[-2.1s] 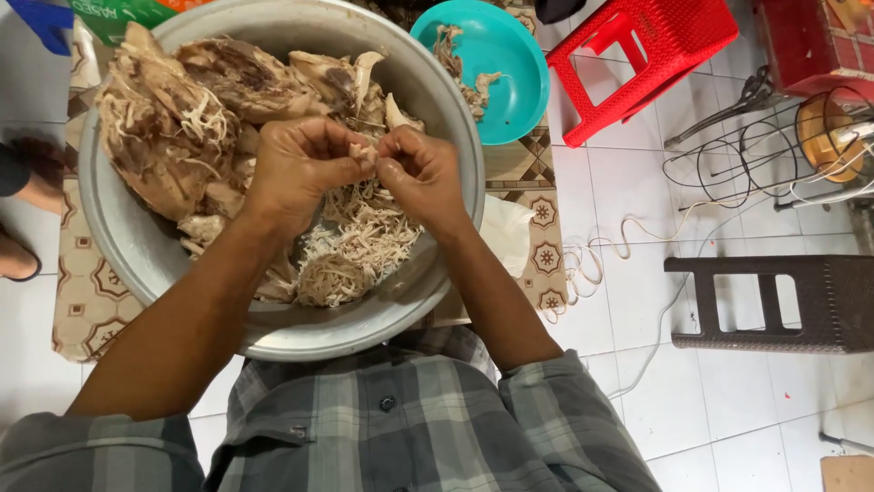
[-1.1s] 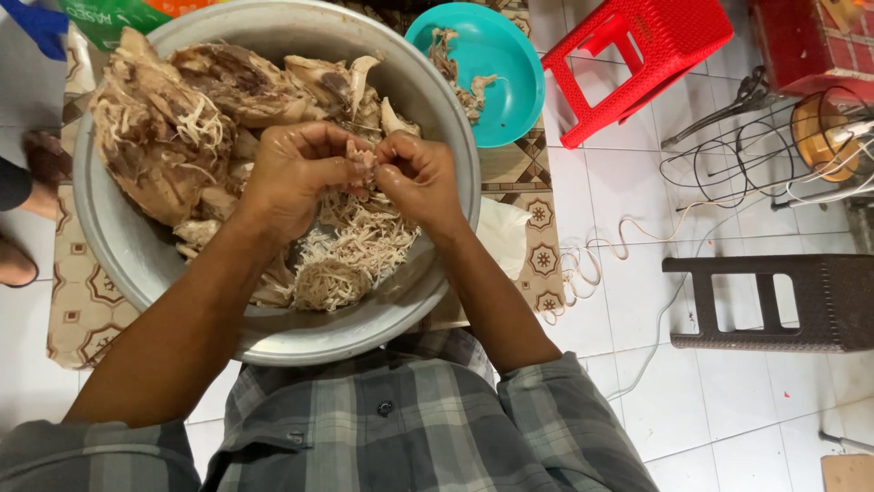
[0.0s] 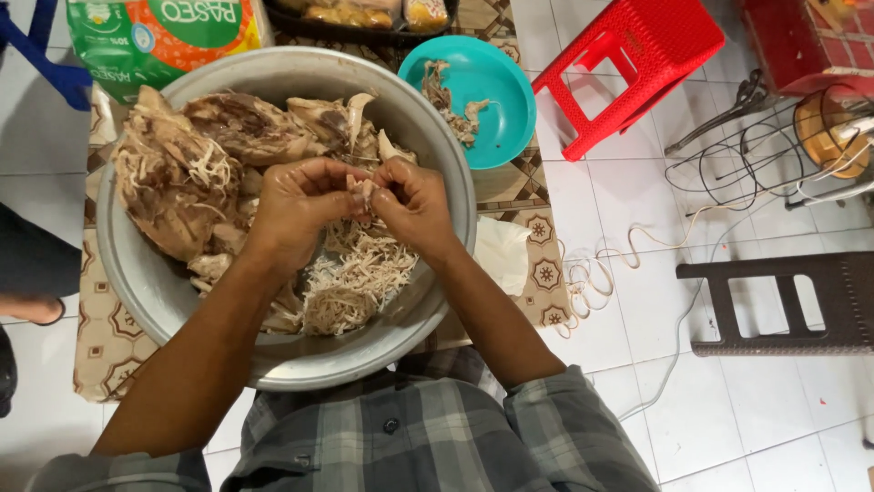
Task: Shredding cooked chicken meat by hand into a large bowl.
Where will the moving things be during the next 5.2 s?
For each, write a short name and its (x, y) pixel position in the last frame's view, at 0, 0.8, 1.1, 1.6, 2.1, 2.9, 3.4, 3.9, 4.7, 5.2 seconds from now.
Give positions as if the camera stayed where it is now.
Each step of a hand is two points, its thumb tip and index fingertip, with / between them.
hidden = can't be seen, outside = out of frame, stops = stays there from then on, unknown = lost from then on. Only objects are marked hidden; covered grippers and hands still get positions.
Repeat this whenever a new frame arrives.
small piece of cooked chicken: (361, 191) (354, 186) (345, 182) (352, 185) (353, 192) (358, 187) (355, 184) (352, 178) (334, 180) (357, 186)
left hand: (375, 200)/(367, 172) (362, 200)/(352, 177) (352, 189)/(343, 171) (365, 198)/(355, 174) (363, 204)/(356, 179) (359, 186)/(348, 169) (362, 197)/(351, 173) (367, 196)/(355, 173) (330, 183)/(336, 160) (359, 194)/(361, 199)
right hand: (375, 190)/(373, 195) (363, 195)/(364, 199) (394, 186)/(390, 193) (362, 194)/(360, 195) (364, 193)/(364, 199) (379, 186)/(378, 190) (366, 196)/(364, 197) (365, 193)/(363, 186) (387, 184)/(382, 183) (367, 194)/(368, 193)

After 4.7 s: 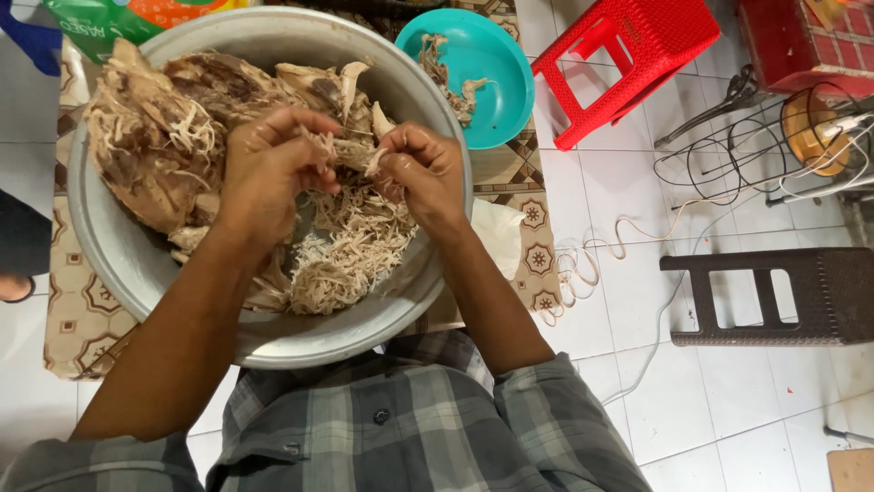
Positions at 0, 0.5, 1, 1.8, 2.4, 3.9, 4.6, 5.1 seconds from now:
small piece of cooked chicken: (328, 150) (352, 159) (352, 157) (345, 152) (357, 149) (351, 154) (344, 164) (348, 149)
left hand: (323, 153)/(330, 130) (354, 168)/(356, 173) (352, 157)/(351, 167) (332, 158)/(350, 128) (358, 157)/(347, 130) (352, 157)/(351, 156) (343, 157)/(357, 141) (357, 155)/(345, 126)
right hand: (384, 157)/(378, 156) (363, 167)/(363, 166) (360, 170)/(360, 173) (373, 160)/(370, 158) (367, 153)/(367, 147) (359, 160)/(359, 155) (377, 150)/(371, 148) (365, 152)/(360, 145)

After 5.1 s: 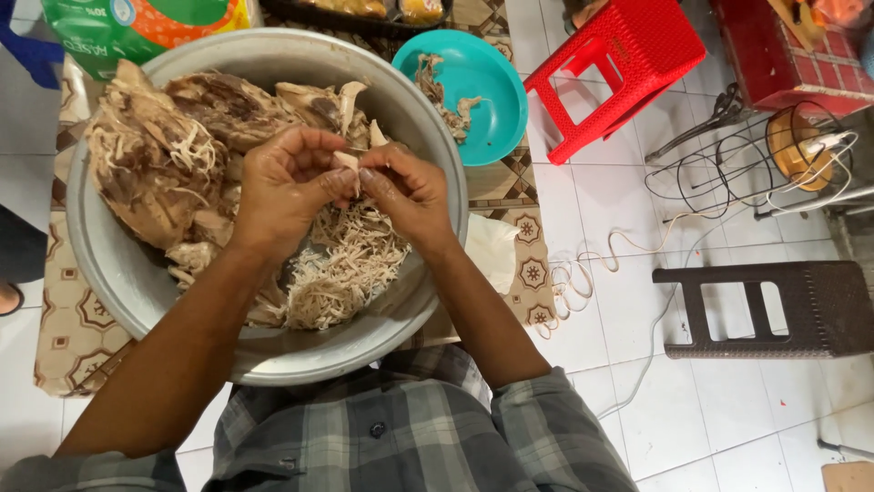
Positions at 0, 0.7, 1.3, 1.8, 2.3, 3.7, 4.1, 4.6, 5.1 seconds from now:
left hand: (356, 173)/(345, 145) (348, 169)/(356, 162) (335, 164)/(346, 147) (337, 153)/(344, 183) (353, 175)/(350, 174) (343, 165)/(345, 168) (356, 184)/(356, 182) (351, 180)/(355, 188) (341, 189)/(346, 191)
right hand: (363, 170)/(359, 163) (350, 168)/(348, 167) (379, 173)/(372, 172) (364, 164)/(357, 160) (358, 180)/(355, 174) (369, 168)/(368, 170) (360, 175)/(359, 180) (359, 182)/(356, 178) (379, 198)/(376, 199)

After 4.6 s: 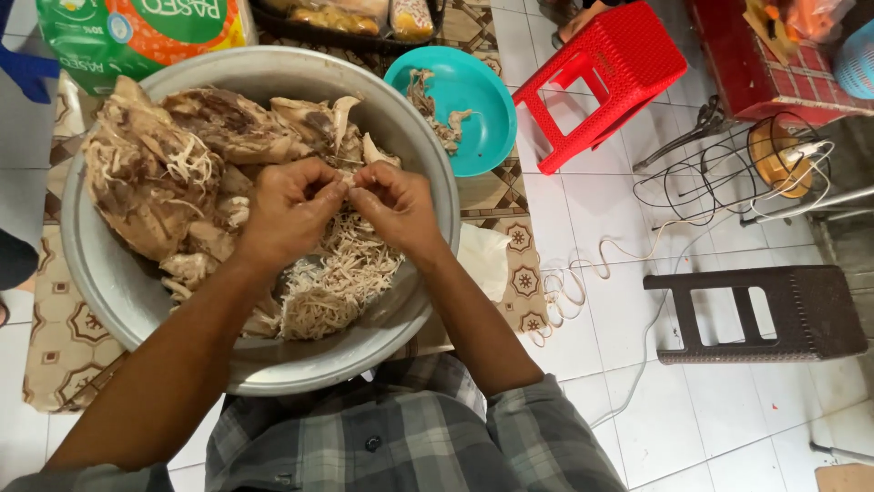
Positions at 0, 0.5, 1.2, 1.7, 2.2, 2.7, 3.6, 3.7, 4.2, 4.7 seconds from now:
left hand: (344, 191)/(348, 199) (334, 200)/(339, 202) (337, 179)/(337, 171) (347, 196)/(342, 198) (323, 182)/(323, 180) (323, 188)/(327, 190) (336, 197)/(338, 203) (327, 191)/(329, 197) (351, 204)/(355, 211) (346, 198)/(349, 204)
right hand: (352, 193)/(349, 189) (372, 208)/(369, 209) (357, 199)/(357, 204) (351, 194)/(352, 194) (370, 187)/(368, 197) (359, 193)/(359, 191) (359, 188)/(354, 196) (368, 183)/(363, 188) (358, 192)/(357, 198) (354, 209)/(355, 211)

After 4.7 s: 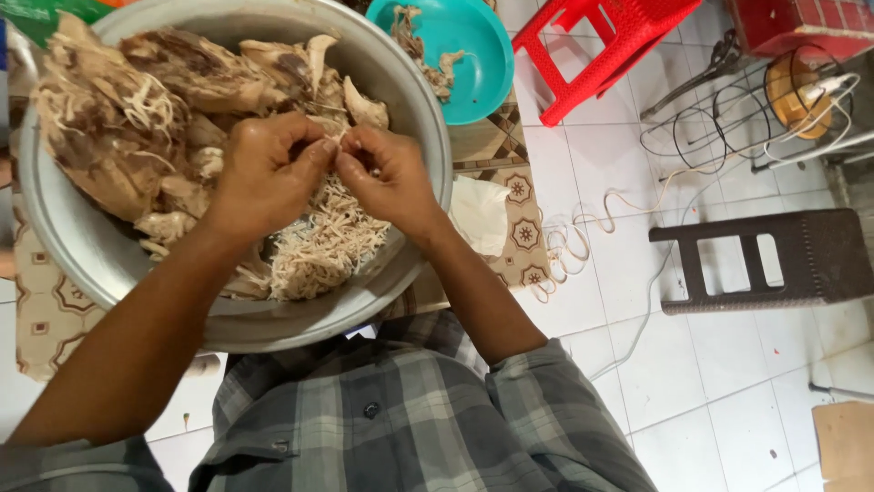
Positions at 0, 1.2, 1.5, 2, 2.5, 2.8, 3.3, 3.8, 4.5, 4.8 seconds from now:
long pale strip of chicken: (317, 59) (317, 59) (317, 59) (317, 59) (317, 59) (317, 59) (317, 59) (317, 59) (354, 115) (302, 108)
left hand: (329, 143)/(333, 150) (257, 183)/(257, 193) (254, 182)/(251, 196) (251, 179)/(253, 191) (261, 188)/(264, 192) (324, 219)/(331, 210) (303, 272)/(282, 294) (288, 141)/(287, 152) (303, 136)/(283, 72) (315, 133)/(324, 130)
right hand: (338, 155)/(340, 158) (330, 240)/(297, 217) (360, 269)/(360, 269) (362, 265)/(345, 254) (373, 213)/(380, 212) (347, 214)/(339, 216) (379, 204)/(380, 225) (346, 93)/(360, 92) (339, 113)/(337, 108) (343, 96)/(324, 116)

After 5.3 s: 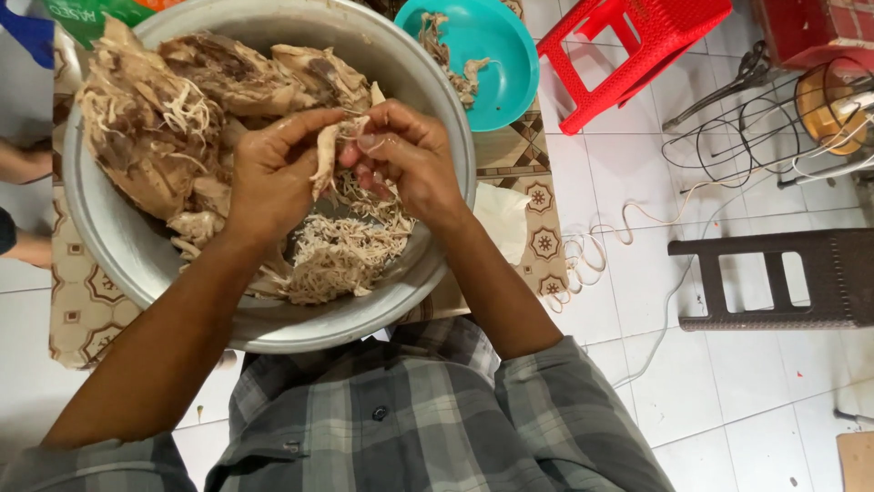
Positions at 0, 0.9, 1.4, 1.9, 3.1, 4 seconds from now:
long pale strip of chicken: (326, 154) (349, 149) (345, 164) stops
left hand: (328, 144)/(343, 115) (356, 151)/(352, 148) (359, 168)/(349, 166) (342, 176)/(353, 165) (345, 171)/(352, 166) (349, 175)/(348, 171)
right hand: (364, 139)/(357, 132) (349, 155)/(353, 155) (350, 172)/(347, 173) (384, 153)/(375, 149) (368, 168)/(369, 171) (362, 162)/(361, 168)

